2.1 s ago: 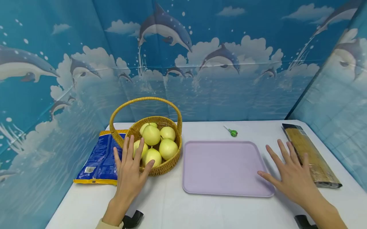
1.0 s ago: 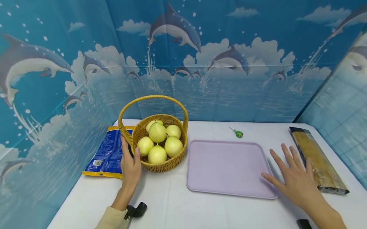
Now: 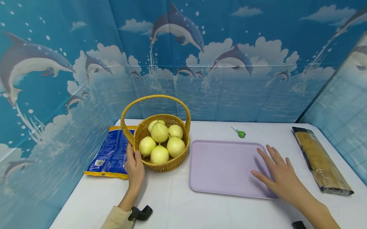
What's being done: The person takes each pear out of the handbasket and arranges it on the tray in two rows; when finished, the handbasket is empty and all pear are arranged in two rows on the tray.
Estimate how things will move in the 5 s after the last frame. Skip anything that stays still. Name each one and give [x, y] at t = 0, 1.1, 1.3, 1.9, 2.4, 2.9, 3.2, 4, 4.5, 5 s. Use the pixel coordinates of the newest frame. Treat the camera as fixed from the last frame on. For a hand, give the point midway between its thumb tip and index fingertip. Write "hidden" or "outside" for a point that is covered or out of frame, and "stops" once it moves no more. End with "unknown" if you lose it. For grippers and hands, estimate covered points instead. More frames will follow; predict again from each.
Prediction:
yellow-green pear: [159, 133] [159, 133] [159, 133] [159, 132] [159, 131] [167, 136] [180, 144] [199, 148] stops
right hand: [259, 160] [172, 134] [168, 131] [164, 130] [163, 129] [172, 135] [184, 143] [206, 144] [207, 142] [204, 138]

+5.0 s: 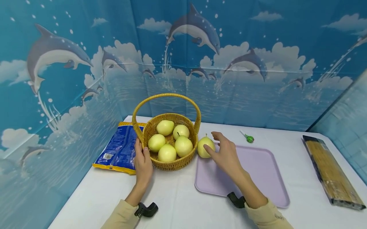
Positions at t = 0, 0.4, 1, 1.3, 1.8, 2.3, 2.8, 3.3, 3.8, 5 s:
yellow-green pear: [167, 153] [167, 153] [167, 153] [166, 153] [164, 153] [165, 147] [171, 143] [194, 146] [226, 141] [234, 148]
right hand: [213, 140] [200, 145] [175, 148] [171, 149] [167, 151] [168, 145] [175, 140] [197, 143] [230, 137] [241, 144]

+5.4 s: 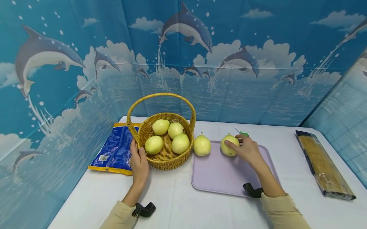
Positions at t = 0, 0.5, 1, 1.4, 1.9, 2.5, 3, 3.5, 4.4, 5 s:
yellow-green pear: [154, 145] [154, 145] [154, 145] [154, 145] [154, 145] [152, 146] [154, 148] [160, 142] [189, 144] [226, 146]
right hand: [236, 139] [233, 134] [206, 139] [180, 140] [161, 141] [159, 144] [159, 148] [165, 143] [192, 143] [231, 142]

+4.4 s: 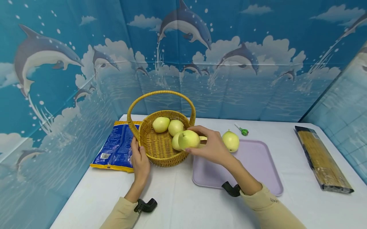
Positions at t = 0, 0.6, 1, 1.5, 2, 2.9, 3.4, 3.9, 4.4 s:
yellow-green pear: [189, 141] [226, 142] [248, 140] [257, 146] [260, 145] [252, 148] [252, 150] [260, 146] [260, 145]
right hand: [192, 140] [231, 139] [254, 136] [266, 142] [269, 140] [261, 132] [256, 145] [267, 142] [268, 140]

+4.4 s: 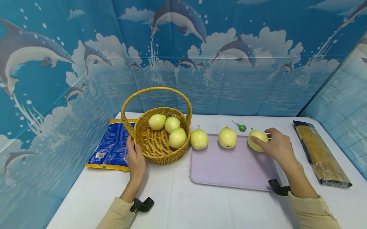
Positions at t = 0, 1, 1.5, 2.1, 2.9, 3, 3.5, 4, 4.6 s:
yellow-green pear: [178, 138] [178, 138] [178, 138] [173, 141] [164, 143] [164, 141] [173, 137] [195, 152] [199, 170]
right hand: [265, 135] [208, 135] [185, 134] [176, 140] [167, 141] [167, 140] [177, 135] [199, 149] [203, 166]

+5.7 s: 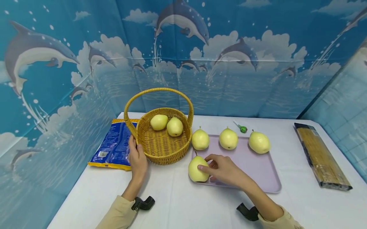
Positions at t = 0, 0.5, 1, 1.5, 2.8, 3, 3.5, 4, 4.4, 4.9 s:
yellow-green pear: [175, 127] [175, 127] [175, 127] [175, 127] [173, 131] [172, 132] [173, 130] [183, 132] [204, 145] [229, 167]
right hand: [207, 164] [210, 157] [201, 139] [183, 128] [175, 126] [174, 129] [175, 128] [186, 129] [207, 142] [231, 162]

